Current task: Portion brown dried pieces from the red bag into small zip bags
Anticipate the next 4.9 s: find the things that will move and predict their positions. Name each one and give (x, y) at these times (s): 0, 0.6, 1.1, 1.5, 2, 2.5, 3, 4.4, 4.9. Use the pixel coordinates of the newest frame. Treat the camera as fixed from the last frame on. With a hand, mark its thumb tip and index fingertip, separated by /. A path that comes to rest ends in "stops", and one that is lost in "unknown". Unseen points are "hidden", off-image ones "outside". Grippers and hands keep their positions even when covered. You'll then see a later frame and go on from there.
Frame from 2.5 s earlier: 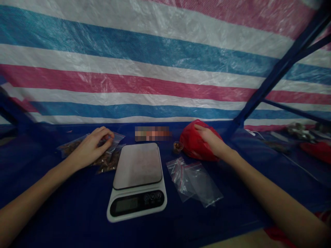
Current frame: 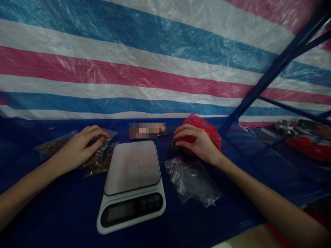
small clear plastic cup: (175, 147) (175, 147) (175, 147) (175, 147) (175, 147) (172, 140) (137, 129) (167, 140) hidden
small clear zip bag: (177, 174) (178, 177) (179, 160) (170, 149) (142, 137) (129, 140) (128, 138) (133, 147) (153, 154)
left hand: (106, 138)/(109, 140) (101, 133)/(108, 134) (122, 123)/(134, 119) (168, 148)/(186, 135) (142, 138)/(151, 128) (134, 135)/(136, 134) (134, 138)/(134, 132) (142, 132)/(144, 131) (152, 134)/(151, 143)
right hand: (174, 143)/(173, 140) (185, 184)/(177, 177) (185, 146)/(189, 147) (179, 150)/(165, 148) (181, 139)/(175, 134) (170, 149)/(168, 138) (132, 145)/(137, 121) (165, 145)/(168, 145) (162, 138)/(160, 148)

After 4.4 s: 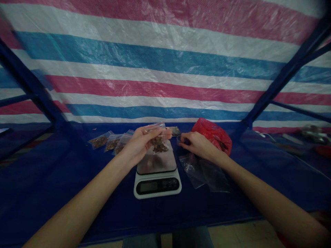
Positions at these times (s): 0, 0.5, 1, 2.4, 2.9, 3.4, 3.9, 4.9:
small clear zip bag: (159, 140) (172, 145) (174, 146) (128, 122) (124, 139) (129, 140) stops
left hand: (165, 129)/(165, 130) (172, 131)/(170, 138) (172, 133)/(171, 139) (132, 111)/(127, 117) (122, 134)/(122, 130) (124, 130)/(128, 127) (128, 132)/(132, 130) (129, 134)/(134, 131)
right hand: (179, 143)/(182, 144) (179, 134)/(177, 142) (181, 134)/(179, 142) (222, 114)/(216, 116) (216, 144)/(204, 139) (199, 140)/(195, 143) (208, 130)/(204, 133) (182, 136)/(178, 136)

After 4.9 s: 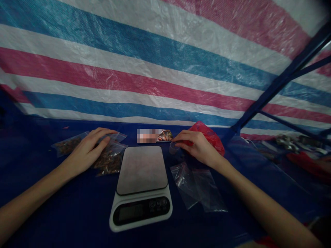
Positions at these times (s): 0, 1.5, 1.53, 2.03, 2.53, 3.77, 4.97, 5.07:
right hand: (176, 144)/(171, 143) (182, 144)/(180, 143) (182, 143)/(179, 142) (213, 153)/(206, 152) (207, 147)/(198, 148) (176, 144)/(171, 143) unknown

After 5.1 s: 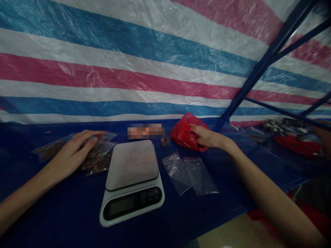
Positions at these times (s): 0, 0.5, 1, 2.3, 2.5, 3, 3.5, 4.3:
right hand: (193, 139)/(186, 137) (194, 127)/(190, 129) (163, 135)/(161, 133) (197, 141)/(191, 140) (196, 135)/(192, 133) (194, 130)/(192, 128) (172, 135)/(169, 135) (169, 139)/(164, 140)

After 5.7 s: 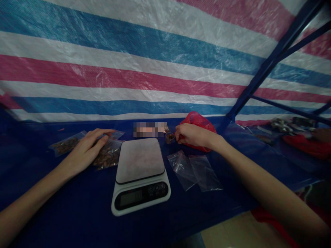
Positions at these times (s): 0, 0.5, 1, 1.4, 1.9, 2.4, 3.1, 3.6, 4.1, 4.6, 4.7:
small clear plastic cup: (170, 138) (170, 138) (170, 138) (170, 138) hidden hidden (171, 137) (147, 125) (133, 124) (166, 136) (168, 136)
small clear zip bag: (183, 170) (183, 170) (183, 169) (178, 149) (175, 135) (156, 135) (132, 135) (133, 134) (128, 133) (129, 139) (133, 143)
left hand: (109, 137)/(117, 132) (110, 137)/(115, 133) (109, 135)/(115, 132) (109, 132)/(112, 122) (166, 137)/(185, 127) (159, 145)/(170, 138) (137, 130)/(137, 131) (140, 134)/(140, 132) (141, 133)/(140, 122) (137, 118)/(132, 119) (146, 122)/(139, 127)
right hand: (181, 141)/(177, 143) (172, 132)/(170, 134) (181, 163)/(181, 163) (179, 137)/(179, 139) (185, 141)/(178, 140) (169, 158)/(158, 155) (166, 142)/(166, 136) (141, 136)/(148, 118) (131, 132)/(123, 122) (165, 135)/(168, 137) (165, 138)/(169, 138)

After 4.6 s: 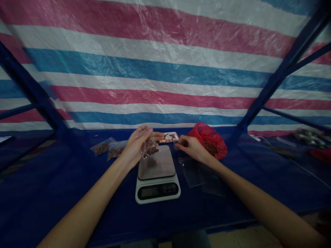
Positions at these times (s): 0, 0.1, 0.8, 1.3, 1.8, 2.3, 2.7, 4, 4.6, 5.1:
small clear zip bag: (149, 145) (152, 148) (170, 154) (171, 154) (170, 159) (172, 160) (170, 159) (173, 164) (117, 145) (124, 149)
left hand: (156, 130)/(151, 130) (162, 133)/(156, 136) (171, 142)/(167, 146) (167, 141)/(166, 147) (172, 144)/(173, 145) (171, 145)/(172, 149) (171, 143)/(172, 146) (172, 147)/(170, 153) (121, 135)/(116, 136) (127, 139)/(128, 140)
right hand: (176, 143)/(179, 145) (175, 145)/(179, 145) (174, 142)/(171, 147) (177, 141)/(178, 149) (173, 145)/(169, 147) (174, 146)/(175, 152) (174, 146)/(173, 151) (178, 146)/(175, 150) (198, 140)/(192, 139) unknown

